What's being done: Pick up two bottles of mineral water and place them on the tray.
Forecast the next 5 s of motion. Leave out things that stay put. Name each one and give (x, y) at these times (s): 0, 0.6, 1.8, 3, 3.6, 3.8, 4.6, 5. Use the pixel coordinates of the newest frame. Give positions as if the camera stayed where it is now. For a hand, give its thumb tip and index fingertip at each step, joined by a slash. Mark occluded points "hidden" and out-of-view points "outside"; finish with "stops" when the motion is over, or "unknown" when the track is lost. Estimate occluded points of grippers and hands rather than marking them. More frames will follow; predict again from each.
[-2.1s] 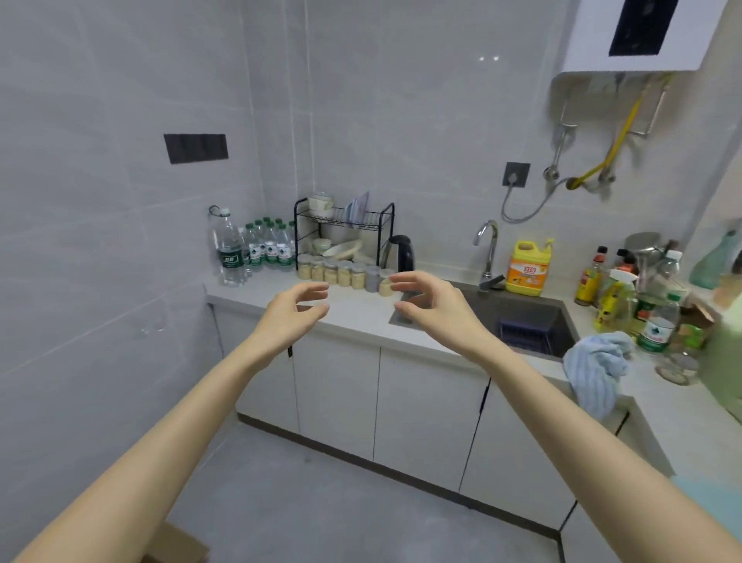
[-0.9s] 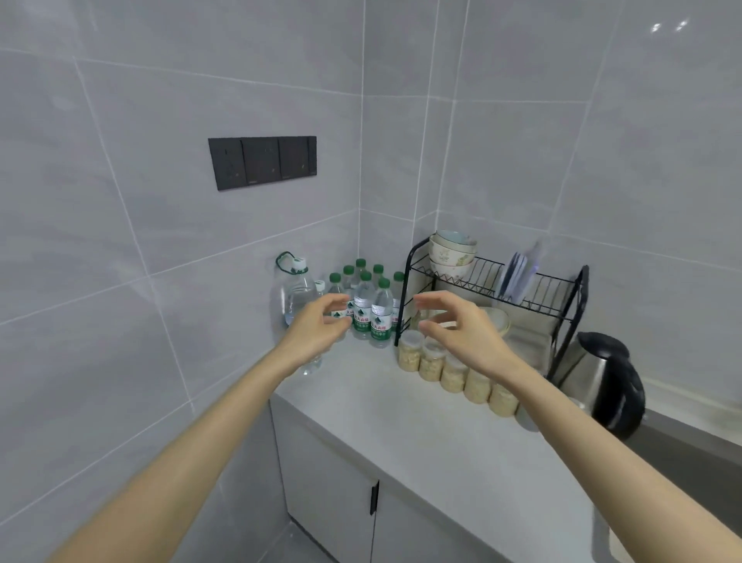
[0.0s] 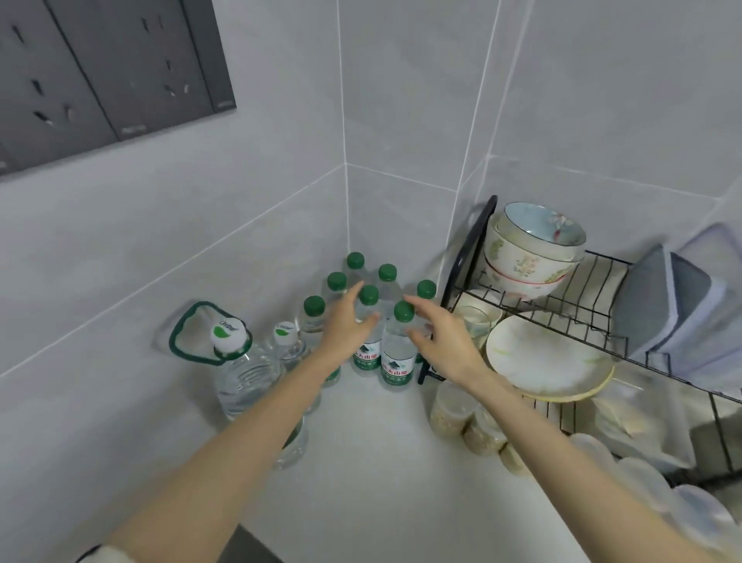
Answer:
green-capped water bottle: (368, 334) (371, 348) outside (454, 552) outside outside hidden hidden
green-capped water bottle: (399, 347) (404, 365) outside outside outside outside hidden hidden
left hand: (383, 314)/(365, 279) (384, 327)/(379, 304) outside outside outside outside unknown
right hand: (409, 330)/(404, 297) (401, 344)/(401, 320) outside outside outside unknown

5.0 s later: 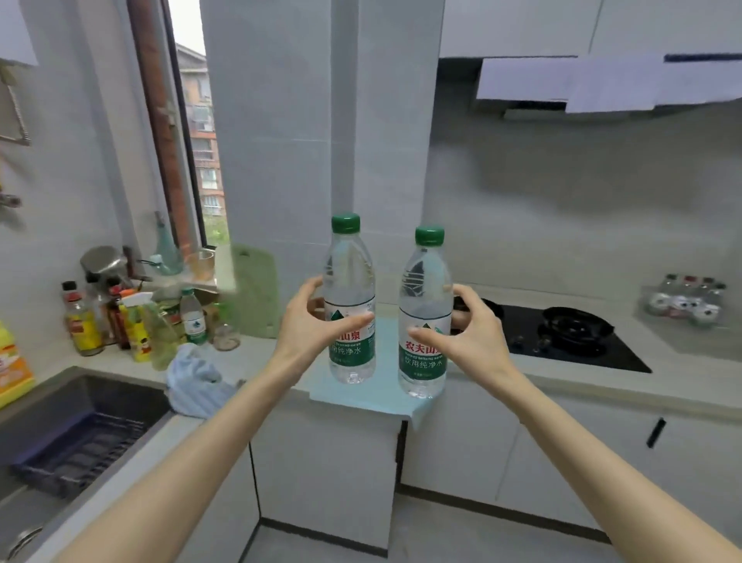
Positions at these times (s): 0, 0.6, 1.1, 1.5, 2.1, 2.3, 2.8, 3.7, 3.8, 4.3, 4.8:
green-capped water bottle: (350, 302) (540, 255) (626, 244) (692, 248) (739, 245) (737, 250) (719, 262) (689, 296) stops
green-capped water bottle: (424, 315) (609, 274) (701, 259) outside outside outside outside (709, 302) stops
left hand: (370, 316)/(337, 279) (553, 268)/(535, 242) (638, 254)/(621, 234) (703, 258)/(682, 240) outside/(727, 240) outside/(725, 245) (729, 269)/(708, 258) (700, 305)/(682, 293) (697, 305)/(679, 294) (696, 304)/(674, 295) (702, 278)/(687, 275)
right hand: (409, 335)/(434, 290) (591, 281)/(622, 259) (683, 267)/(717, 246) outside outside outside outside (698, 307)/(712, 300) (695, 307)/(707, 301) (704, 310)/(705, 307) (726, 290)/(726, 288)

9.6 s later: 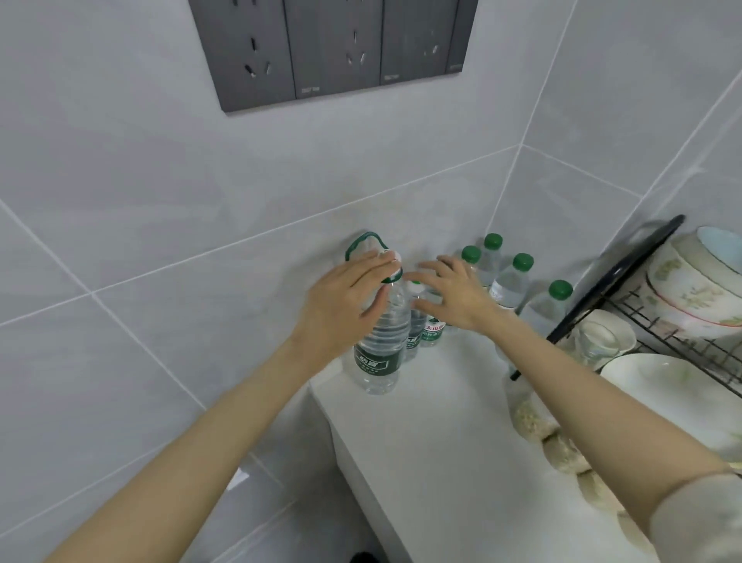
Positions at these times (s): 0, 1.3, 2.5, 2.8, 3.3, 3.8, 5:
small white-capped water bottle: (414, 325) (450, 413) (453, 490) (453, 490) (450, 467) (450, 468) hidden
green-capped water bottle: (435, 313) (493, 454) outside outside (511, 529) (526, 528) hidden
left hand: (384, 279)/(393, 261) (395, 354)/(413, 321) (409, 504)/(414, 446) (443, 515)/(423, 438) (459, 512)/(439, 439) (463, 505)/(444, 450) unknown
right hand: (411, 302)/(403, 276) (457, 392)/(493, 385) (472, 481)/(480, 416) (503, 531)/(544, 464) (479, 546)/(517, 510) (491, 535)/(537, 513) unknown

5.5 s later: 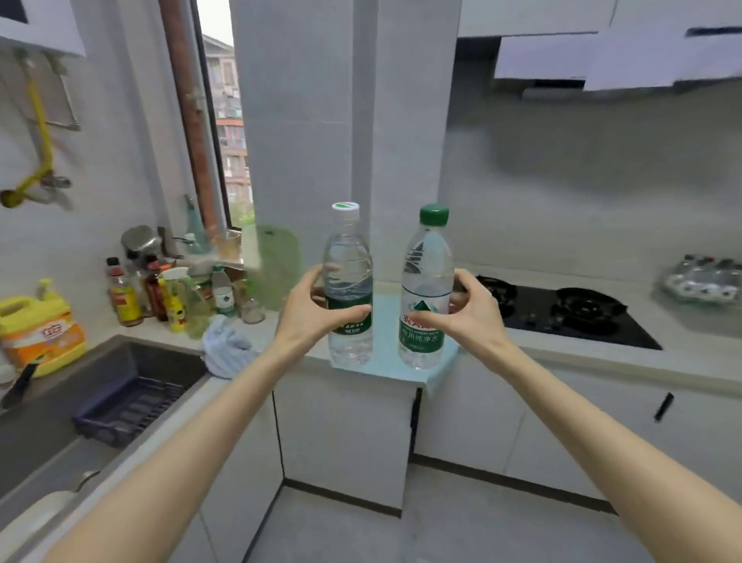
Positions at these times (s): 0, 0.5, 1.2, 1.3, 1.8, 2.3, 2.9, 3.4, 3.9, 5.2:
small white-capped water bottle: (349, 288) (565, 240) (712, 217) (727, 219) outside outside (729, 262) (721, 284) (720, 287) (733, 274)
green-capped water bottle: (427, 289) (644, 257) outside outside outside outside outside (740, 293) (739, 289) outside
left hand: (371, 309)/(343, 273) (579, 259)/(561, 230) (726, 229)/(713, 209) (741, 231)/(728, 211) outside outside (739, 276)/(722, 263) (729, 298)/(716, 286) (720, 299)/(708, 299) (718, 285)/(722, 286)
right hand: (410, 320)/(431, 281) (623, 272)/(656, 248) outside outside outside outside outside (729, 291)/outside (736, 278)/outside outside

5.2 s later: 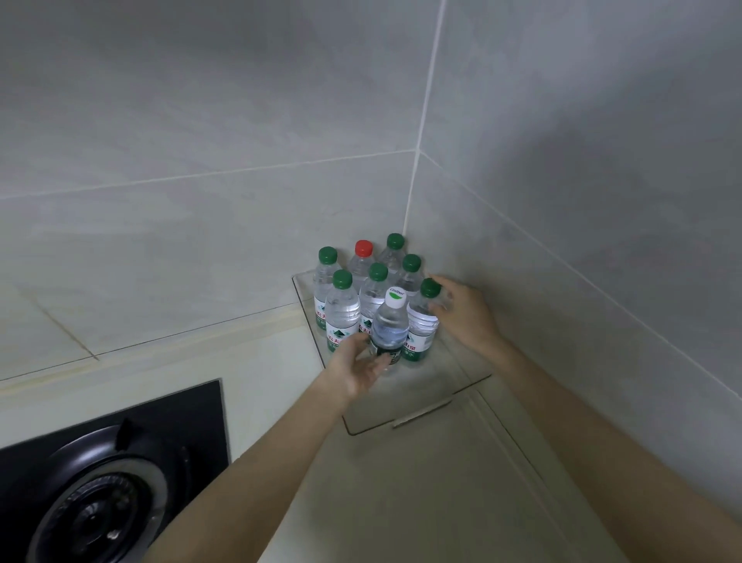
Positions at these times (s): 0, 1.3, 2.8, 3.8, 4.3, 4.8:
small white-capped water bottle: (390, 329) outside hidden hidden hidden hidden

